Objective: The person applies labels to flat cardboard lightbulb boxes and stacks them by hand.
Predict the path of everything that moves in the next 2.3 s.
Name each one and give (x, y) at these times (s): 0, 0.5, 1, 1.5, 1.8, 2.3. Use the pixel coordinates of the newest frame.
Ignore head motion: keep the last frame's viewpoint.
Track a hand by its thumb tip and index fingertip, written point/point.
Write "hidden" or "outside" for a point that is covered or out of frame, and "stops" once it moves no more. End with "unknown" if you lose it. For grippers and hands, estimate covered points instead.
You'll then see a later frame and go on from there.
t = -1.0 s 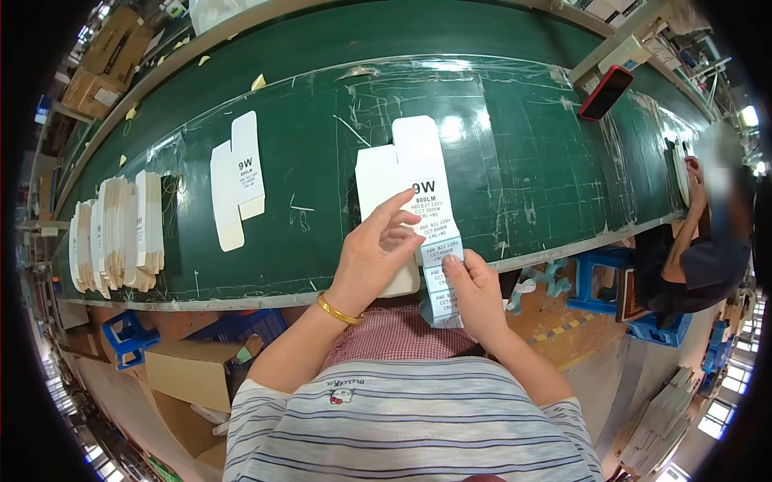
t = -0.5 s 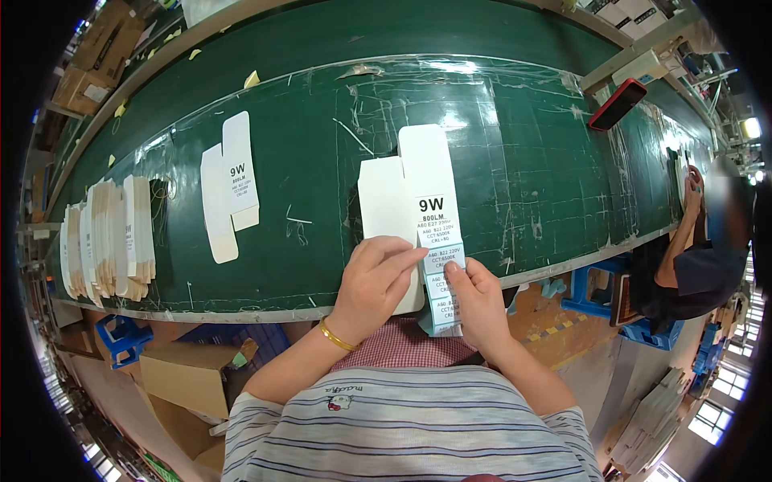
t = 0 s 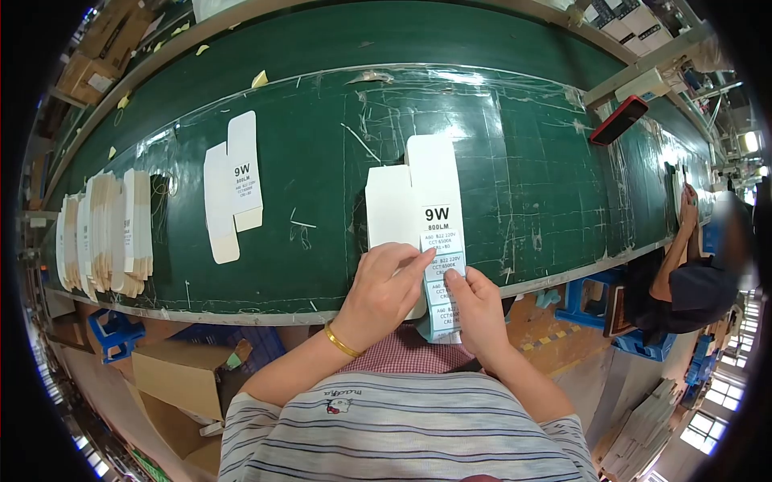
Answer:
strip of printed labels on blue backing: (444, 293) (444, 294) (445, 295) (446, 297) (456, 333) (469, 336)
left hand: (414, 277)/(429, 253) (417, 277)/(431, 252) (420, 273)/(432, 251) (428, 267)/(446, 243) (432, 269)/(447, 248) (420, 280)/(422, 272)
right hand: (450, 273)/(437, 272) (450, 271)/(437, 271) (450, 274)/(437, 275) (448, 294)/(442, 297) (462, 342)/(459, 338) (477, 342)/(473, 335)

